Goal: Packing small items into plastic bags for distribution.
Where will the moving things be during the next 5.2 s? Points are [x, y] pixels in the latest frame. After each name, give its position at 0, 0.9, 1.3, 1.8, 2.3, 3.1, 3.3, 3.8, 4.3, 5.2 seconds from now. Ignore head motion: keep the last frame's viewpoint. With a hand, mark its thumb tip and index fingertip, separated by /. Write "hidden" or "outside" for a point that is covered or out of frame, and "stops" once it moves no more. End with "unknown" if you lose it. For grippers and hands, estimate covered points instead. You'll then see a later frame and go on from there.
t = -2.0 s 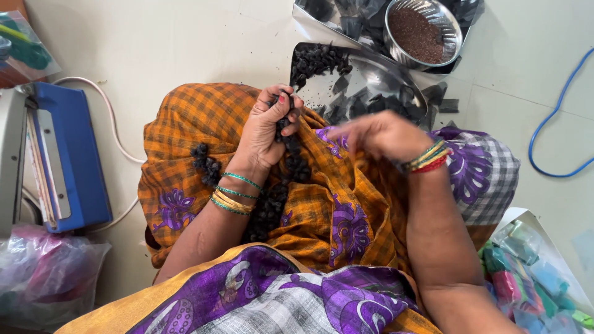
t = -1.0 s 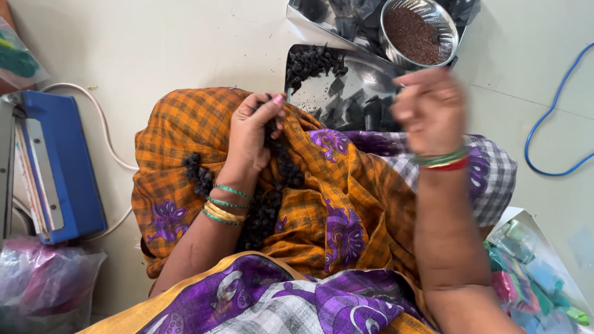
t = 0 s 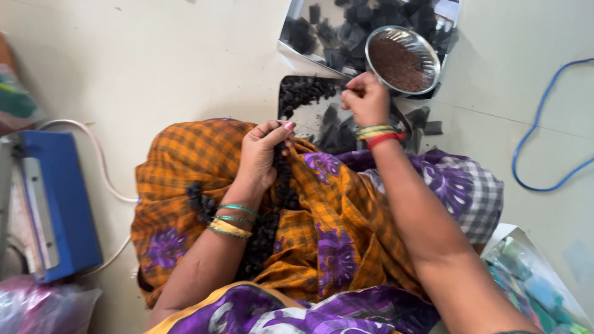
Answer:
black fabric bud garland: [276, 212] [275, 209] [278, 207] [278, 208] [278, 210] [288, 209] [289, 206] [283, 206] [281, 205] [276, 215]
small black fabric bud: [343, 88] [284, 124] hidden hidden hidden hidden hidden hidden hidden hidden
left hand: [288, 127]/[288, 127] [287, 130]/[287, 127] [299, 138]/[301, 135] [295, 134]/[298, 132] [285, 125]/[286, 125] [301, 137]/[303, 136] [303, 128]/[303, 128] [304, 135]/[303, 127] [303, 138]/[302, 137] [285, 129]/[279, 128]
right hand: [345, 93]/[350, 87] [340, 132]/[335, 128] [325, 141]/[310, 115] [318, 158]/[305, 139] [361, 125]/[349, 129] [337, 142]/[329, 148] [348, 124]/[341, 130] [321, 119]/[324, 121] [309, 137]/[312, 141] [338, 183]/[320, 182]

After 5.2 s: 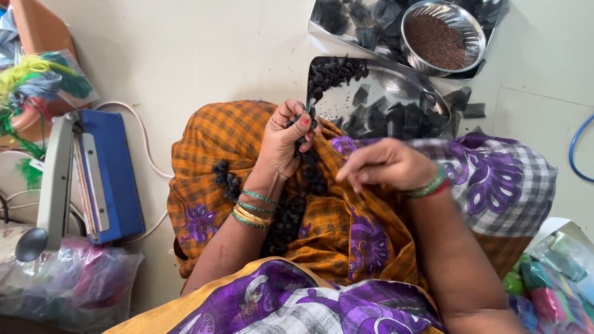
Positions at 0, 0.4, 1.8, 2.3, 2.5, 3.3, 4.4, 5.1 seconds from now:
small black fabric bud: hidden hidden hidden hidden hidden [335, 100] [319, 113] hidden
left hand: [308, 116]/[302, 114] [308, 117]/[304, 119] [300, 114]/[306, 110] [321, 130]/[318, 133] [327, 134]/[324, 131] [309, 113]/[309, 113] [311, 112]/[311, 114] [321, 121]/[323, 121]
right hand: [361, 173]/[342, 170] [334, 149]/[319, 112] [332, 145]/[309, 121] [448, 103]/[437, 77] [408, 99]/[399, 91] [339, 106]/[338, 99] [325, 149]/[322, 149] [330, 128]/[330, 132]

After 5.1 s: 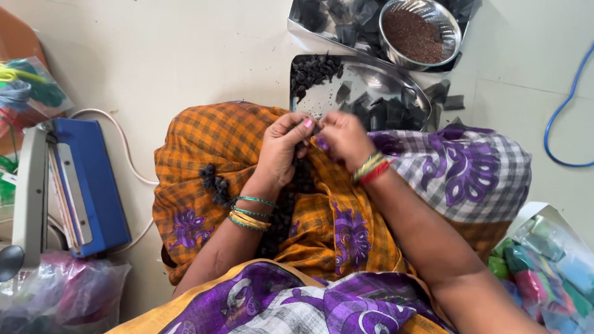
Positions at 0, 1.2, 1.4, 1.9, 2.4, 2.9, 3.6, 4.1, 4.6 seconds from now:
small black fabric bud: hidden hidden hidden hidden hidden hidden [339, 76] [299, 112] [296, 118]
left hand: [308, 122]/[311, 122] [289, 115]/[292, 109] [288, 114]/[288, 112] [292, 117]/[288, 115] [285, 112]/[288, 106] [305, 129]/[307, 126] [288, 109]/[288, 109] [294, 119]/[297, 117] [297, 124]/[296, 121]
right hand: [318, 128]/[318, 132] [326, 145]/[298, 125] [340, 137]/[323, 125] [350, 154]/[340, 117] [324, 145]/[295, 125] [441, 109]/[418, 82] [343, 79]/[347, 73] [305, 121]/[309, 116] [335, 132]/[328, 122]

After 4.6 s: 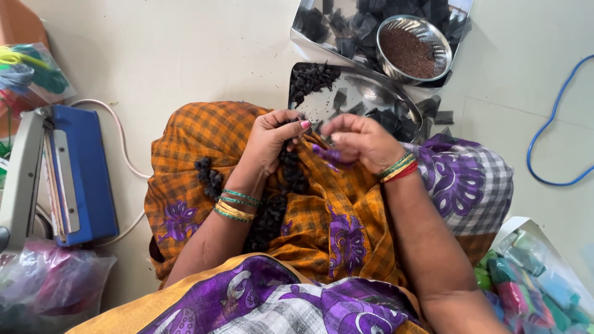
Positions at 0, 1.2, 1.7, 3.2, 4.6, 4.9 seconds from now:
left hand: [304, 123]/[303, 120] [312, 128]/[308, 126] [316, 138]/[317, 134] [286, 119]/[287, 115] [311, 136]/[307, 132] [319, 148]/[319, 143]
right hand: [341, 133]/[335, 123] [329, 113]/[327, 114] [324, 123]/[323, 126] [369, 120]/[379, 71] [420, 118]/[403, 106] [318, 101]/[306, 94]

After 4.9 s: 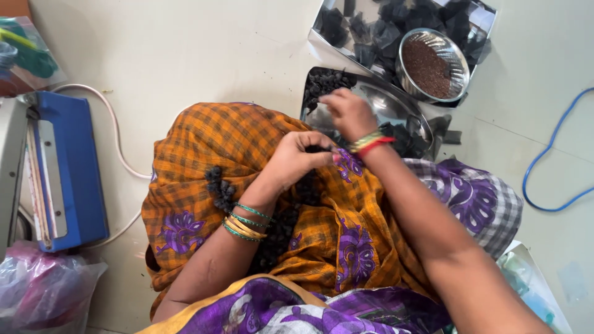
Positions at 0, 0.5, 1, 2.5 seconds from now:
small black fabric bud: hidden [347, 103] [332, 138] hidden
left hand: [335, 159]/[335, 153] [309, 122]/[308, 123] [327, 140]/[329, 134] [324, 133]/[322, 134]
right hand: [333, 107]/[322, 99] [351, 104]/[352, 100] [333, 142]/[337, 145] [330, 165]/[331, 165]

